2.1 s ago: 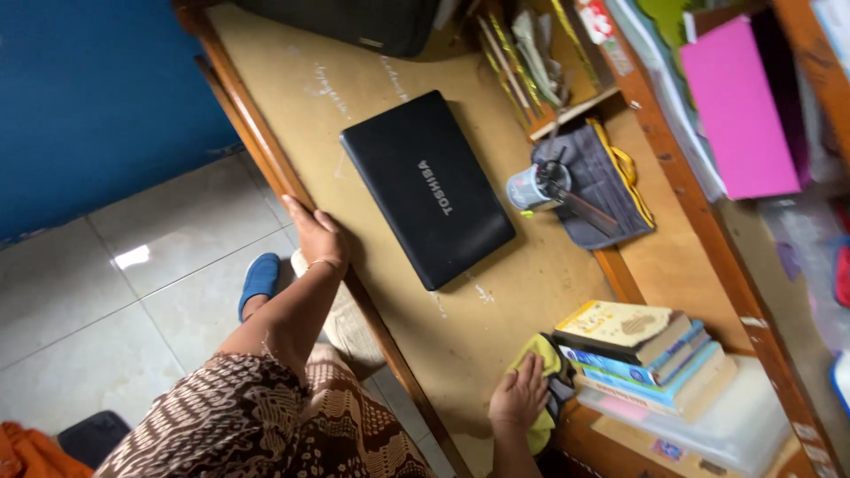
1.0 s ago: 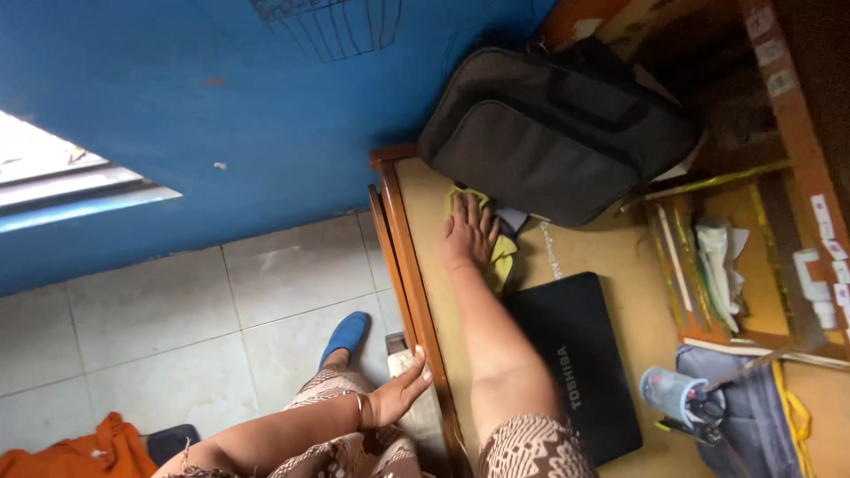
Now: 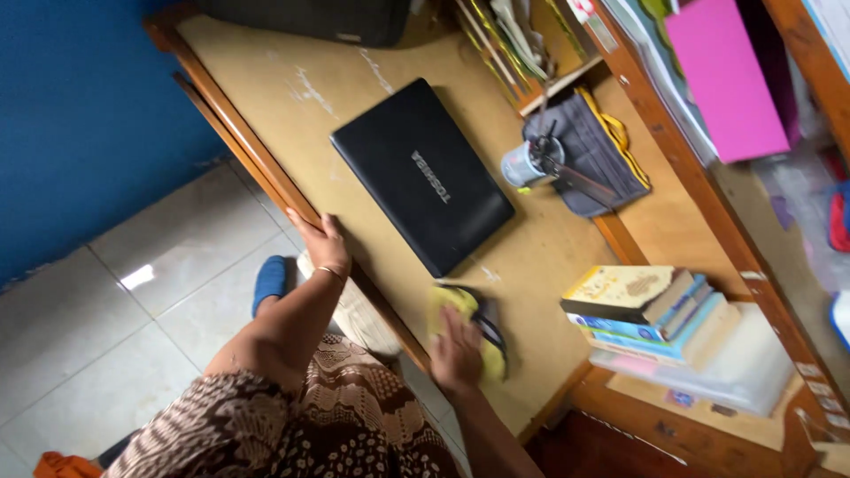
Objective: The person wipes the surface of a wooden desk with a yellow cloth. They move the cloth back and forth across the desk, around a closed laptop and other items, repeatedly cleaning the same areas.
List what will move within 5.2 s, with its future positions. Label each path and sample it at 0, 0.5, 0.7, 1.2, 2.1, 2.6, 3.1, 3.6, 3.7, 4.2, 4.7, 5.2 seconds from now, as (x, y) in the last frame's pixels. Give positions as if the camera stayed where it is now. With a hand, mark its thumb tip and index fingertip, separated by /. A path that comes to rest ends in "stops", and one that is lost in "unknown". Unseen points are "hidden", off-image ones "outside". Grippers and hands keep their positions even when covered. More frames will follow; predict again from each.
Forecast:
yellow and grey cloth: (469, 329) (516, 362) (429, 312) (296, 145) (311, 186) (472, 377) (496, 315) (562, 225) (557, 236) (526, 405) (544, 369) (529, 273)
left hand: (326, 214)/(286, 208) (319, 220)/(289, 206) (319, 223)/(290, 210) (326, 253)/(307, 224) (275, 241)/(279, 237) (340, 220)/(292, 211) (323, 220)/(293, 203) (323, 219)/(297, 197) (322, 217)/(296, 196) (329, 214)/(291, 207) (328, 214)/(288, 205) (333, 222)/(291, 212)
right hand: (434, 335)/(442, 306) (480, 356)/(495, 333) (395, 327)/(395, 299) (263, 163)/(251, 131) (282, 215)/(271, 202) (439, 398)/(427, 374) (458, 331)/(459, 304) (522, 212)/(538, 196) (517, 223)/(532, 208) (482, 392)/(503, 370) (509, 341)/(530, 331) (491, 271)/(498, 248)

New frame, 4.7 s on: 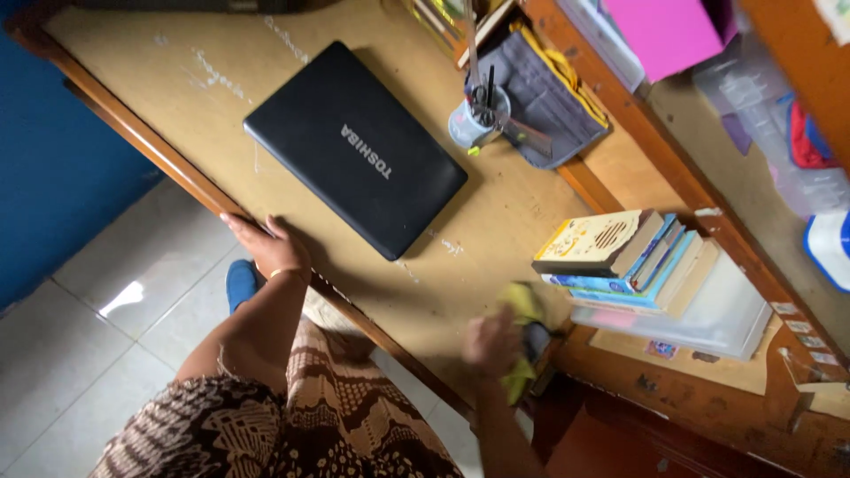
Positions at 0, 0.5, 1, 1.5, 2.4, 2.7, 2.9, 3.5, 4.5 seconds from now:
yellow and grey cloth: (523, 340) (497, 243) (489, 219) (364, 291) (82, 43) (151, 96) (242, 182) (516, 341) (246, 198)
left hand: (269, 214)/(221, 211) (276, 221)/(227, 218) (275, 218)/(229, 213) (256, 232)/(237, 217) (117, 138)/(146, 144) (88, 149)/(137, 165) (147, 170)/(155, 174) (237, 198)/(190, 189) (179, 205)/(175, 189)
right hand: (485, 316)/(505, 303) (458, 246)/(462, 221) (450, 221)/(462, 200) (345, 325)/(318, 314) (58, 77)/(10, 33) (116, 129)/(95, 84) (212, 210)/(203, 177) (479, 333)/(496, 309) (221, 231)/(199, 212)

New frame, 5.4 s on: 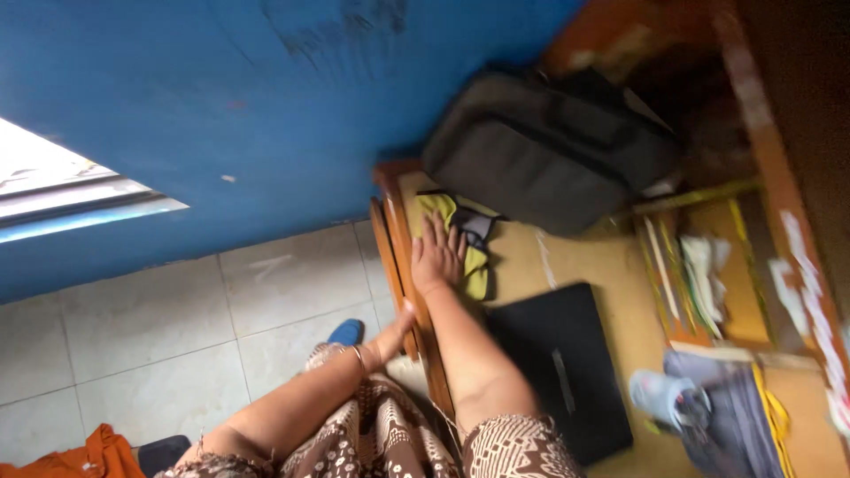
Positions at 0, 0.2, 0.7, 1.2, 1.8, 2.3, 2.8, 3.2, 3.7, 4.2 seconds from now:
yellow and grey cloth: (456, 240) (457, 321) outside (560, 422) (609, 281) (464, 259) (458, 248) (472, 403) outside outside
left hand: (415, 296)/(416, 308) (421, 306)/(411, 306) (440, 324)/(407, 306) (433, 320)/(403, 302) (435, 329)/(402, 306) (435, 334)/(405, 312) (423, 332)/(400, 308) (420, 323)/(397, 303) stops
right hand: (415, 241)/(425, 218) (431, 333)/(437, 308) outside (517, 426)/(540, 404) (579, 258)/(611, 259) (413, 277)/(441, 239) (433, 256)/(434, 229) (451, 412)/(452, 396) outside (608, 466)/(624, 456)

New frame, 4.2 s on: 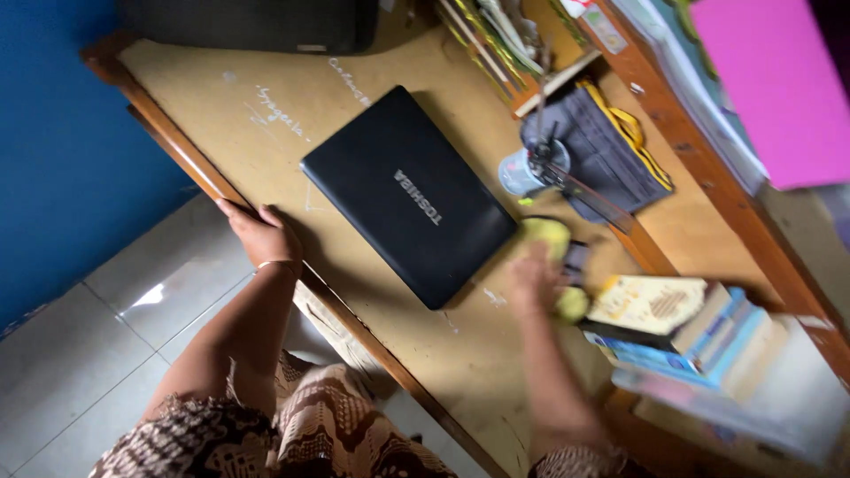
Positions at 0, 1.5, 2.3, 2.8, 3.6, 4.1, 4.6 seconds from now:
yellow and grey cloth: (555, 266) (450, 229) (225, 120) (352, 270) (489, 367) (590, 261) (488, 348)
right hand: (522, 262)/(535, 247) (409, 240)/(410, 208) (173, 143)/(162, 109) (338, 285)/(320, 263) (449, 374)/(453, 344) (550, 246)/(571, 230) (438, 336)/(460, 309)

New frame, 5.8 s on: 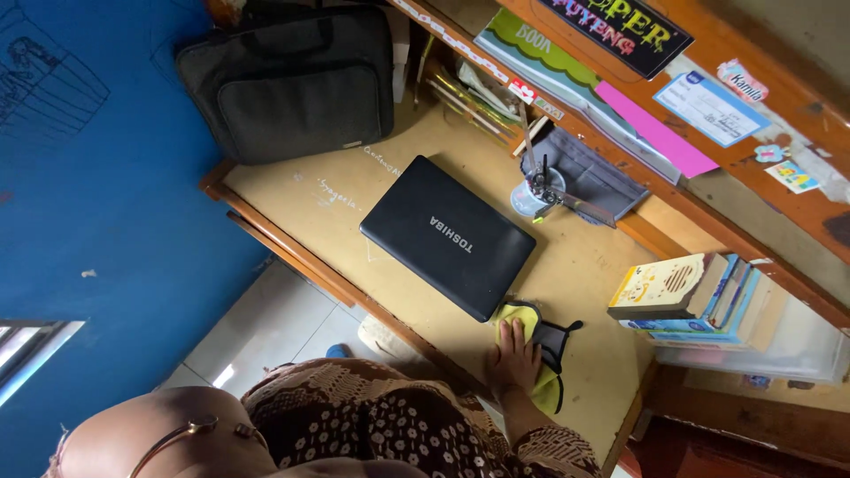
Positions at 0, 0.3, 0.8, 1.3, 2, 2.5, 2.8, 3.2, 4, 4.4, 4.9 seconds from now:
yellow and grey cloth: (533, 351) (532, 349) (554, 322) (580, 310) (636, 382) (609, 351) (494, 350) (351, 247) (298, 172) (339, 224) (495, 348)
left hand: (353, 331)/(379, 282) (290, 225)/(300, 206) (300, 258)/(296, 244) (503, 401)/(485, 396) (467, 365)/(433, 302) (470, 352)/(430, 297) (452, 340)/(434, 305) (322, 281)/(305, 249) (278, 215)/(247, 177) (333, 267)/(318, 227) (478, 362)/(474, 337)
right hand: (495, 344)/(505, 321) (493, 345)/(503, 321) (515, 324)/(524, 297) (542, 309)/(551, 286) (599, 369)/(615, 351) (564, 341)/(582, 323) (453, 373)/(451, 345) (330, 274)/(331, 269) (281, 226)/(265, 200) (316, 267)/(309, 240) (459, 385)/(460, 354)

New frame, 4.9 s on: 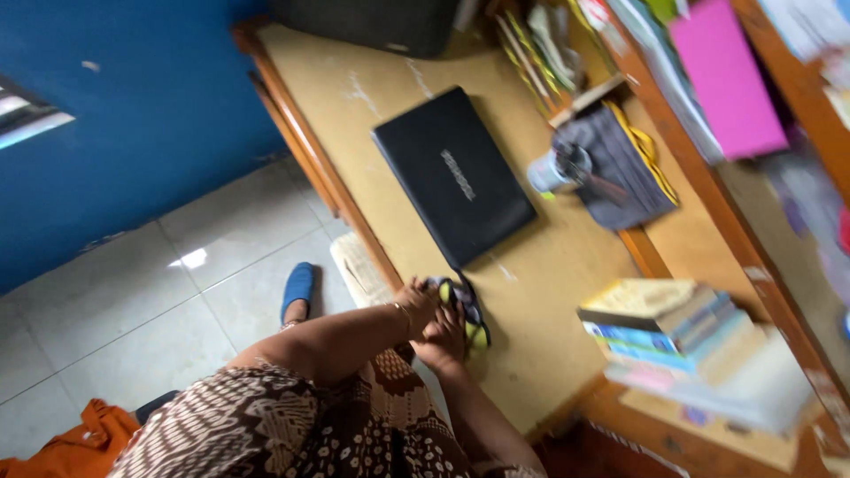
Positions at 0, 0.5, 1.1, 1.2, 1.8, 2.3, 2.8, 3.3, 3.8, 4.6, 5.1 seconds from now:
yellow and grey cloth: (456, 312) (516, 394) (419, 276) (398, 234) (331, 82) (346, 72) (344, 119) (458, 328) (541, 423) (387, 210) (344, 97)
left hand: (434, 319)/(439, 295) (462, 394)/(491, 364) (369, 259)/(373, 217) (339, 228)/(356, 188) (280, 82)/(286, 53) (298, 87)/(295, 34) (303, 109)/(308, 83) (413, 347)/(431, 295) (431, 376)/(453, 332) (341, 219)/(348, 187) (310, 109)/(313, 78)
right hand: (407, 333)/(420, 306) (470, 390)/(485, 367) (367, 290)/(376, 257) (342, 252)/(348, 225) (272, 107)/(288, 85) (290, 101)/(300, 69) (295, 145)/(303, 118) (395, 345)/(411, 310) (505, 401)/(533, 390) (344, 227)/(347, 195) (307, 112)/(311, 80)

